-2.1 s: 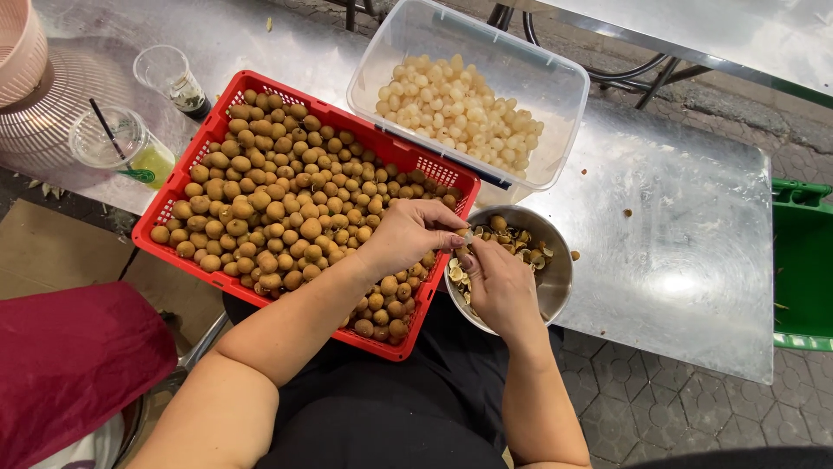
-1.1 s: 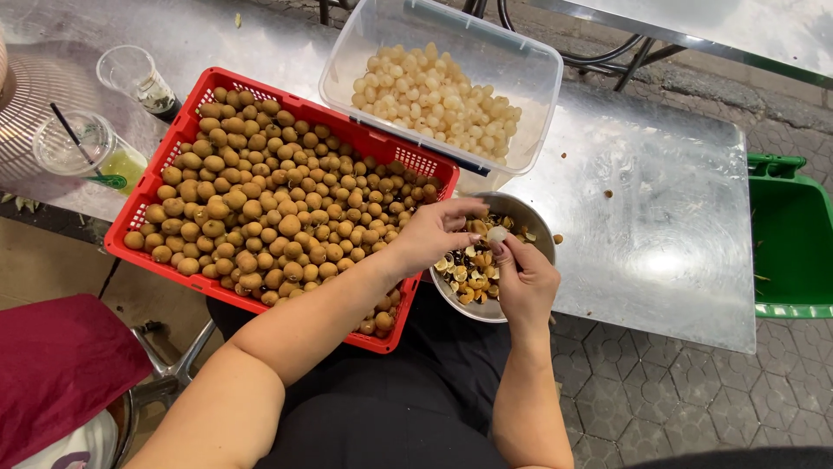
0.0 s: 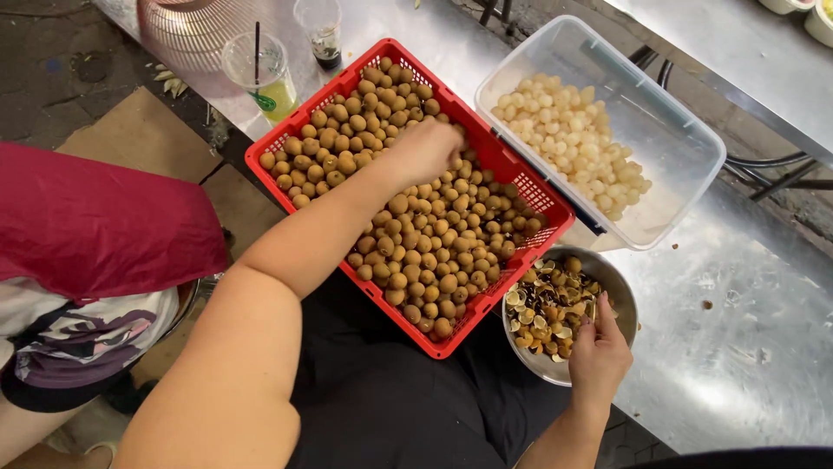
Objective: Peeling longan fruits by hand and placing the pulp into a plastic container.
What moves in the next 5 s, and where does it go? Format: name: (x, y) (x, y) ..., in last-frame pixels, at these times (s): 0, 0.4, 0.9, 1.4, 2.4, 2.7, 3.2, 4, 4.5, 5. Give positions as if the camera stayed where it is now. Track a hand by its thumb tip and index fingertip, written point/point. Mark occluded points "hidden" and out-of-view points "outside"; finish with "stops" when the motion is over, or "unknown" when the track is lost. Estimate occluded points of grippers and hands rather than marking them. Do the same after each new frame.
small wooden-handled pitting knife: (594, 317) (509, 262) (485, 247) (514, 268) (568, 304) (549, 340) hidden hidden hidden (584, 315)
longan fruit: hidden hidden (462, 208) (505, 237) (569, 276) (571, 287) (555, 285) (574, 291) (577, 285) (584, 281)
left hand: (453, 164)/(456, 160) (403, 191)/(413, 184) (450, 206)/(460, 192) (504, 252)/(515, 221) (559, 283)/(578, 264) (561, 296)/(579, 281) (557, 293)/(563, 279) (570, 293)/(578, 281) (569, 274)/(582, 270) (574, 288)/(589, 272)
right hand: (588, 316)/(604, 293) (506, 264)/(514, 235) (482, 255)/(488, 223) (511, 278)/(514, 244) (566, 313)/(580, 286) (567, 311)/(571, 290) (556, 305)/(563, 301) (570, 306)/(566, 301) (592, 315)/(595, 308) (577, 311)/(597, 285)

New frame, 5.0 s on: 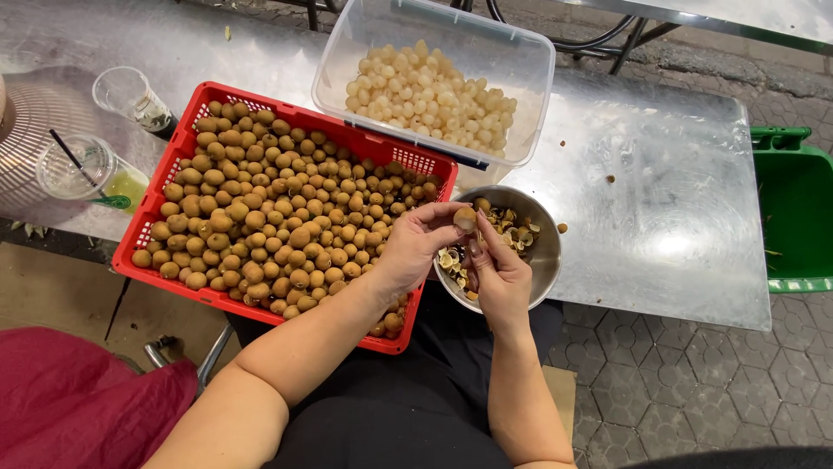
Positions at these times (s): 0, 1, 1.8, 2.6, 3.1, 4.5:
small wooden-handled pitting knife: (479, 248) (488, 284) hidden (385, 232) (425, 271) (476, 246)
longan fruit: hidden hidden hidden (357, 216) (404, 216) (461, 231)
left hand: (459, 229)/(466, 209) (480, 236)/(479, 209) (321, 194)/(324, 191) (366, 234)/(365, 200) (405, 221)/(398, 199) (461, 238)/(465, 226)
right hand: (472, 247)/(477, 217) (496, 249)/(502, 230) (507, 251)/(519, 238) (392, 246)/(385, 213) (426, 237)/(421, 213) (472, 251)/(474, 226)

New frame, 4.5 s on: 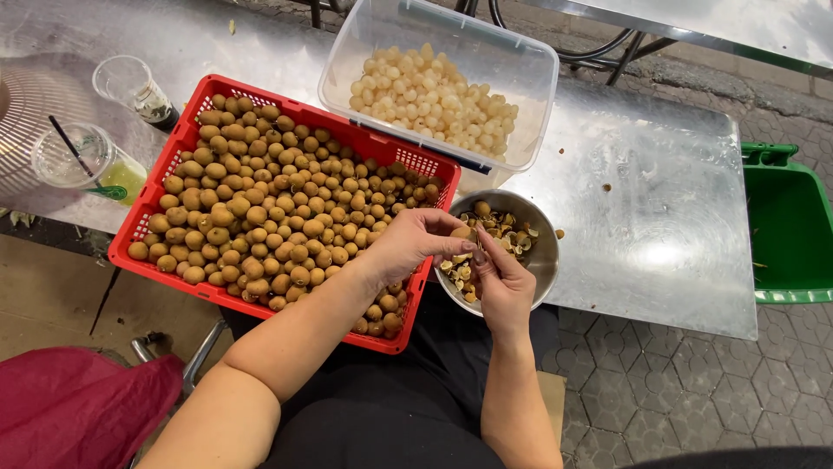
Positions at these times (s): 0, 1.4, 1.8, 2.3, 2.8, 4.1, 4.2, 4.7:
small wooden-handled pitting knife: (478, 250) hidden hidden (462, 255) (472, 267) (470, 291) (491, 281) (455, 271)
longan fruit: (463, 234) (446, 241) (459, 236) (451, 228) (453, 255) (462, 220) (460, 180) hidden
left hand: (464, 242)/(468, 230) (445, 235)/(444, 234) (452, 227)/(458, 229) (445, 235)/(453, 216) (453, 246)/(458, 202) (461, 217)/(466, 206) (456, 181)/(462, 160) (364, 273)/(368, 268)
right hand: (474, 255)/(477, 230) (452, 251)/(452, 242) (473, 249)/(473, 246) (461, 259)/(463, 226) (468, 257)/(469, 230) (489, 233)/(492, 209) (509, 232)/(519, 208) (486, 240)/(498, 218)

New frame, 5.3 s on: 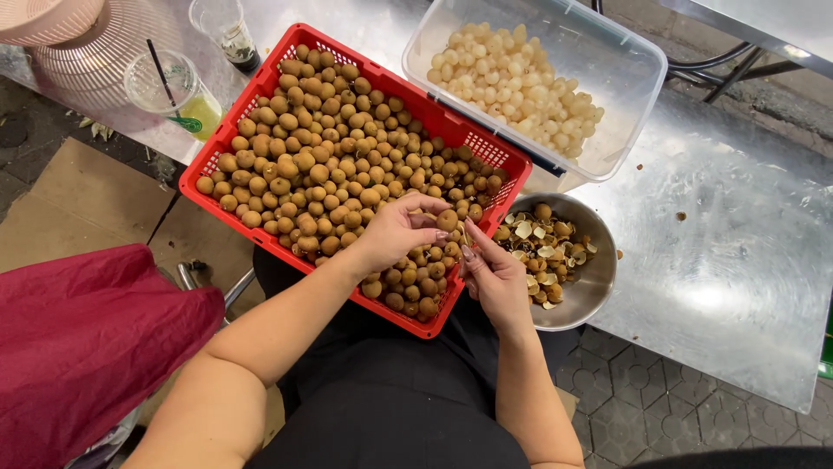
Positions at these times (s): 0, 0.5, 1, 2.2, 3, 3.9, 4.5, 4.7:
small wooden-handled pitting knife: (466, 246) (478, 240) hidden (558, 244) hidden hidden hidden hidden
longan fruit: (446, 220) (467, 210) (477, 219) (511, 218) (508, 209) (514, 238) (531, 223) (532, 237)
left hand: (442, 238)/(449, 211) (468, 228)/(476, 199) (482, 233)/(486, 210) (500, 221)/(515, 202) (494, 214)/(506, 197) (511, 235)/(514, 226) (523, 220)/(529, 211) (526, 231)/(532, 225)
right hand: (466, 252)/(466, 223) (481, 246)/(477, 215) (487, 251)/(486, 223) (559, 250)/(582, 219) (540, 252)/(566, 220) (516, 251)/(517, 241) (528, 244)/(539, 235) (524, 253)/(523, 242)

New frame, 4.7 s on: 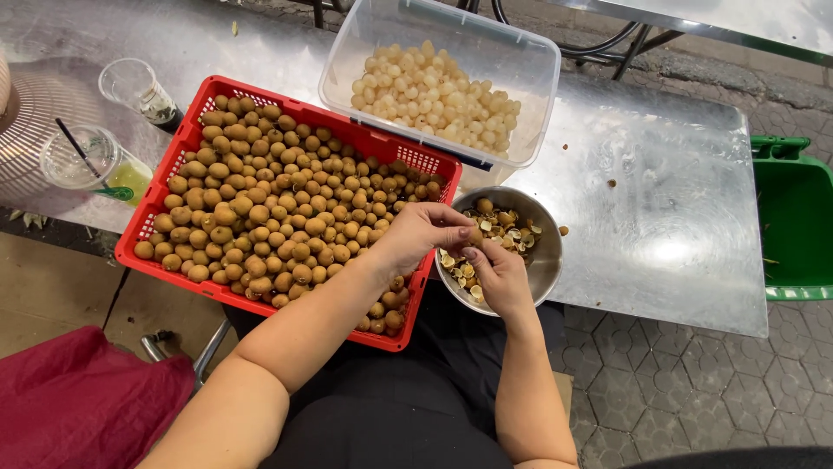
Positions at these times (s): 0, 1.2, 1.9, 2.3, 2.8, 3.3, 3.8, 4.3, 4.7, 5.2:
small wooden-handled pitting knife: hidden (462, 255) (476, 304) (452, 286) (421, 262) (390, 239) (420, 283) (431, 261) (438, 246) (490, 293)
longan fruit: (472, 236) (446, 259) (444, 238) hidden hidden hidden hidden hidden hidden hidden
longan fruit: hidden hidden hidden hidden hidden (367, 216) (386, 220) (431, 231) (419, 220) (430, 240)
left hand: (465, 231)/(470, 224) (444, 250)/(457, 197) (450, 235)/(463, 233) (356, 152)/(377, 143) (271, 215)/(273, 203) (370, 230)/(365, 199) (385, 231)/(384, 201) (422, 237)/(429, 217) (415, 229)/(418, 212) (432, 237)/(432, 231)
right hand: (467, 252)/(466, 242) (467, 247)/(467, 215) (471, 256)/(471, 224) (507, 245)/(518, 218) (394, 241)/(396, 205) (392, 250)/(384, 215) (419, 236)/(412, 207) (465, 258)/(476, 224) (435, 247)/(432, 222) (436, 254)/(440, 247)

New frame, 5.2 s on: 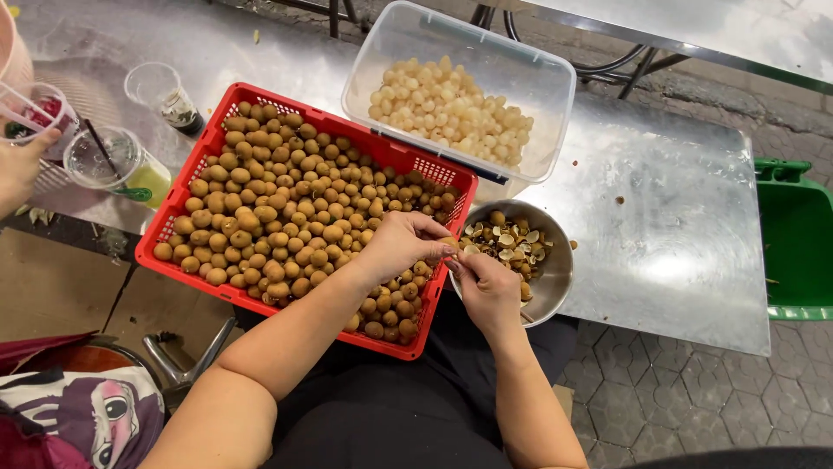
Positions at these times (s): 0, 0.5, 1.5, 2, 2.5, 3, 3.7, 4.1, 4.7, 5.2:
small wooden-handled pitting knife: (508, 302) (492, 291) (462, 270) (463, 270) (473, 302) (473, 302) (467, 291) (461, 295) (479, 299) (480, 302)
longan fruit: (449, 246) (470, 239) (444, 222) (443, 226) (449, 241) (465, 231) hidden hidden hidden hidden
left hand: (451, 244)/(451, 237) (464, 237)/(468, 229) (436, 224)/(446, 213) (436, 229)/(442, 216) (445, 241)/(452, 231) (463, 231)/(465, 212) (450, 235)/(450, 224) (454, 236)/(454, 230) (477, 232)/(480, 227) (486, 243)/(490, 239)
right hand: (454, 261)/(459, 254) (471, 255)/(466, 258) (455, 254)/(457, 219) (453, 255)/(454, 221) (470, 251)/(471, 220) (483, 250)/(489, 222) (463, 257)/(466, 223) (472, 248)/(476, 219) (489, 252)/(491, 220) (505, 245)/(505, 221)

